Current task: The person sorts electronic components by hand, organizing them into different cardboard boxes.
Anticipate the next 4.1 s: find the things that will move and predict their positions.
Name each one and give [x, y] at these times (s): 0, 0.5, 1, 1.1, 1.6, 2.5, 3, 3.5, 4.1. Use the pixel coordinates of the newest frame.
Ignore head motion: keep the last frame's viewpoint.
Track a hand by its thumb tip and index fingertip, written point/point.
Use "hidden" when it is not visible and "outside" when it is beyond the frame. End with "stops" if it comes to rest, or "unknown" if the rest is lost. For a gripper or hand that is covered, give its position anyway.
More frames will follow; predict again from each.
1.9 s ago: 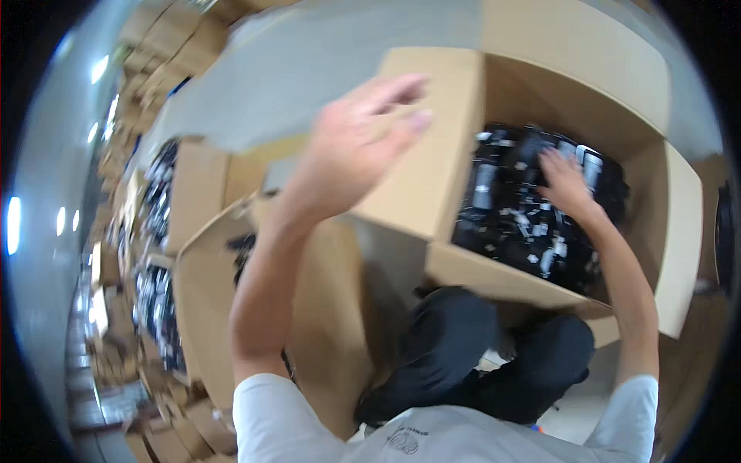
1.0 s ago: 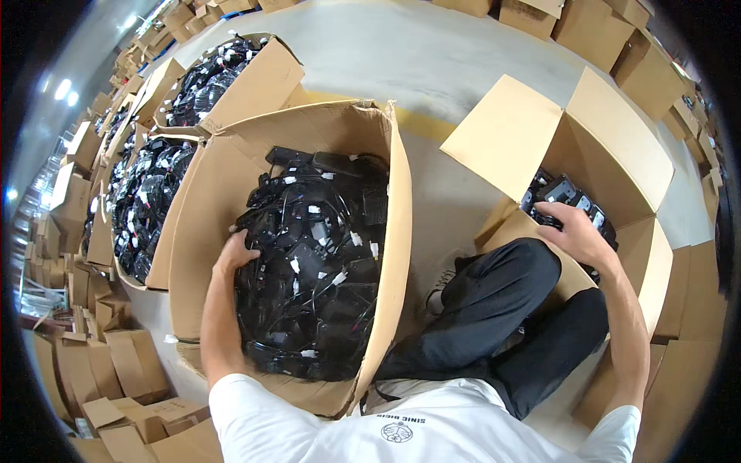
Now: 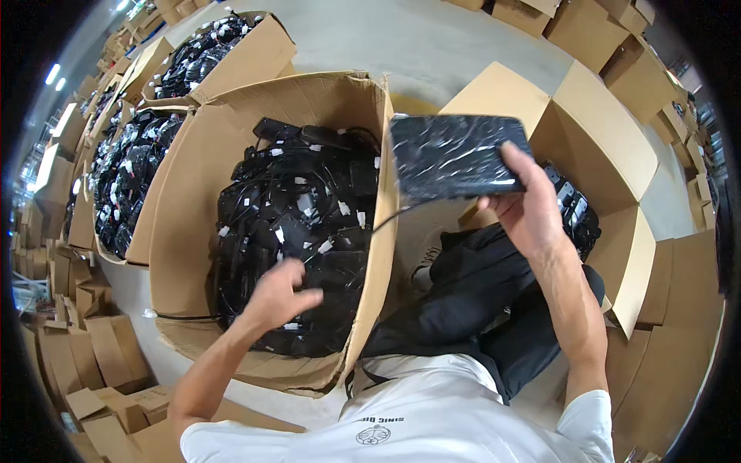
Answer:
black display unit with cable: [460, 155] [453, 158] [494, 176] [496, 184] [502, 170] [616, 208] [663, 114] [557, 146] [528, 150]
black display unit with cable: hidden [312, 267] [305, 279] [300, 281] [270, 183] [628, 172] [670, 74] [547, 160] [530, 136]
left hand: [320, 302]/[307, 276] [317, 285]/[316, 259] [282, 288]/[287, 246] [301, 299]/[301, 269] [274, 201]/[265, 166] [583, 239]/[587, 164] [658, 137]/[639, 103] [568, 147]/[560, 145] [534, 154]/[528, 148]
right hand: [501, 147]/[482, 149] [485, 161]/[473, 134] [536, 180]/[513, 164] [542, 185]/[521, 171] [506, 220]/[541, 177] [638, 227]/[645, 170] [671, 187]/[638, 122] [557, 169]/[557, 169] [528, 187]/[535, 175]

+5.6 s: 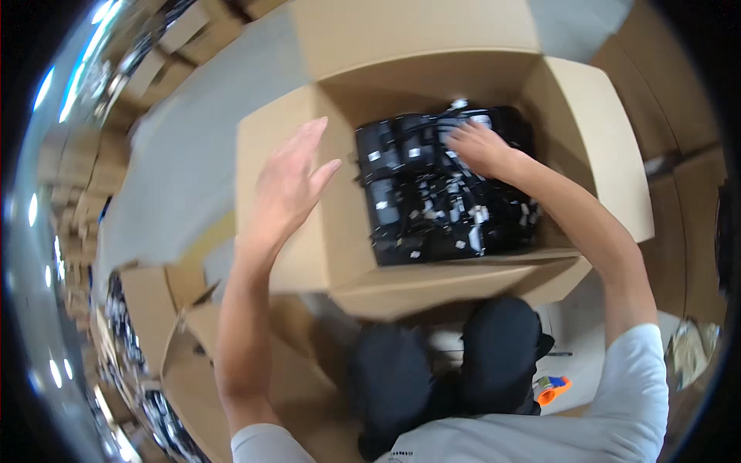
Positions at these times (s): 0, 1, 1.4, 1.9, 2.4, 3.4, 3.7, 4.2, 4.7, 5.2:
black display unit with cable: hidden [230, 418] [240, 438] [242, 406] [228, 445] [429, 337] [432, 200] [415, 99] hidden hidden
black display unit with cable: hidden hidden hidden [257, 431] [260, 430] [400, 251] [431, 157] [441, 94] [395, 201] [423, 197]
left hand: [332, 171]/[322, 129] [220, 418]/[219, 415] [272, 438]/[275, 421] [244, 452]/[236, 443] outside/[189, 433] [348, 312]/[279, 314] [422, 217]/[377, 116] [394, 234]/[415, 172] [232, 237]/[232, 200] [265, 422]/[259, 416]
right hand: [466, 154]/[460, 145] [304, 421]/[270, 399] [268, 430]/[226, 437] [265, 425]/[258, 399] outside/[262, 434] [484, 343]/[454, 110] [490, 205]/[479, 101] [484, 114]/[480, 96] [388, 202]/[406, 207] [431, 189]/[434, 192]

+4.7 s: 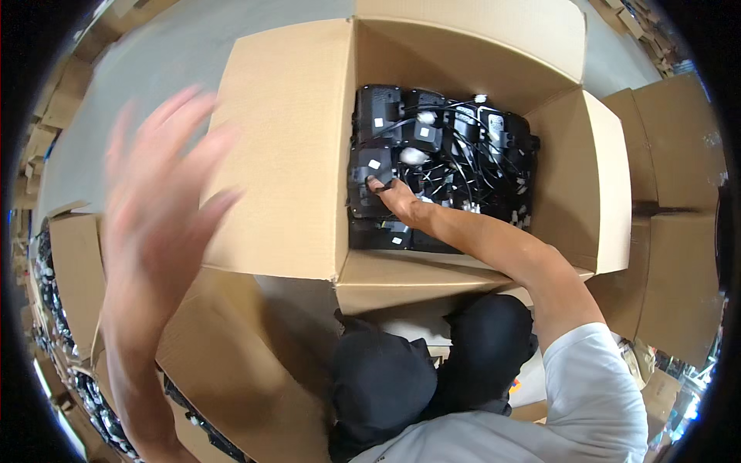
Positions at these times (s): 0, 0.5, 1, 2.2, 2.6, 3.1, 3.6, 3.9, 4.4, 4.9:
black display unit with cable: [374, 179] [407, 177] hidden [376, 189] stops
pair of black display units with cables: hidden hidden hidden outside outside outside outside outside hidden [600, 175]
left hand: [198, 197]/[217, 132] [218, 432]/[208, 424] [282, 408]/[248, 383] outside outside outside outside outside outside/[129, 456] [398, 216]/[390, 161]
right hand: [368, 179]/[382, 189] [413, 174]/[413, 178] [476, 218]/[479, 208] [439, 304]/[429, 269] outside [233, 458]/[223, 438] outside outside outside [511, 148]/[475, 125]

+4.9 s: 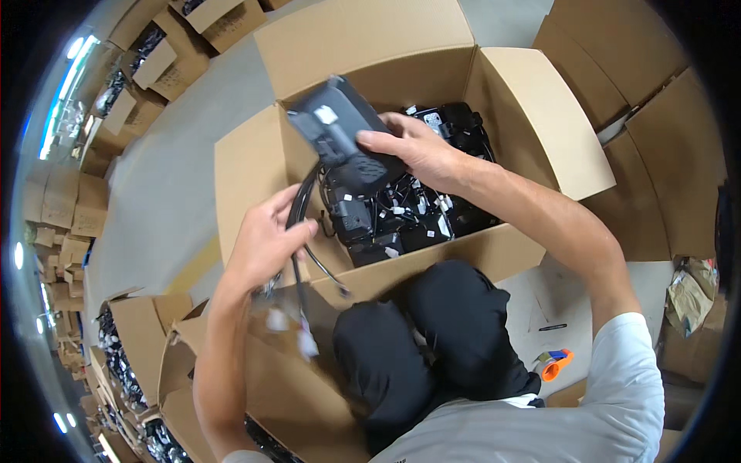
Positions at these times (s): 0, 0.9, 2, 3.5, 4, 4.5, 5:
pair of black display units with cables: [347, 134] hidden hidden [377, 204] stops
pair of black display units with cables: hidden hidden outside [265, 435] [213, 348] [378, 143] [419, 201]
left hand: [307, 222]/[304, 192] [206, 400]/[193, 391] outside [249, 439]/[218, 404] [180, 349]/[159, 317] [259, 126]/[316, 124] [388, 227]/[383, 204]

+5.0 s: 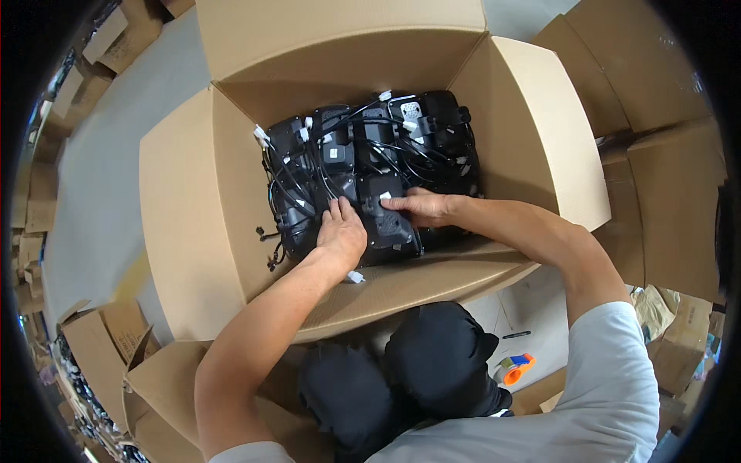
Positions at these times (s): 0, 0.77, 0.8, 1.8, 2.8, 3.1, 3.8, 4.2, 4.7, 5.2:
pair of black display units with cables: hidden hidden hidden hidden outside outside outside outside [399, 157] [468, 227]
left hand: [348, 239]/[343, 211] [330, 238]/[319, 204] [332, 241]/[319, 204] [243, 450]/[229, 453] outside outside outside unknown
right hand: [379, 200]/[383, 201] [371, 192]/[393, 190] [371, 193]/[395, 189] [378, 231]/[386, 228] outside outside outside/[184, 462] unknown

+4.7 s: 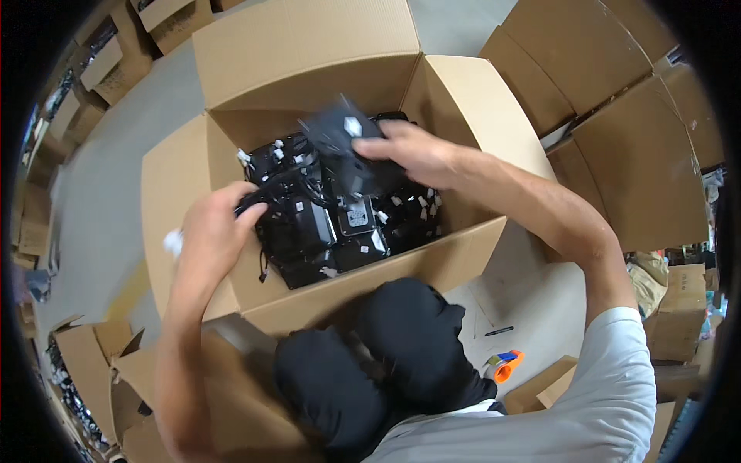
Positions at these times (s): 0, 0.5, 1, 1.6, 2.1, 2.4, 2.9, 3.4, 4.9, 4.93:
pair of black display units with cables: [351, 148] [430, 218] [400, 196] [397, 205] [392, 204] [384, 203] hidden hidden [378, 347] [378, 347]
left hand: [268, 212]/[262, 193] [378, 175]/[382, 169] [360, 153]/[370, 133] [381, 195]/[374, 184] [382, 149]/[375, 132] [371, 149]/[365, 124] [144, 451]/[147, 450] outside unknown
right hand: [358, 151]/[351, 148] [424, 216]/[427, 229] [398, 196]/[406, 198] [398, 205]/[411, 200] [389, 207]/[397, 207] [386, 202]/[397, 203] [411, 186]/[425, 187] [361, 211]/[352, 193] outside/[224, 451] outside/[214, 456]

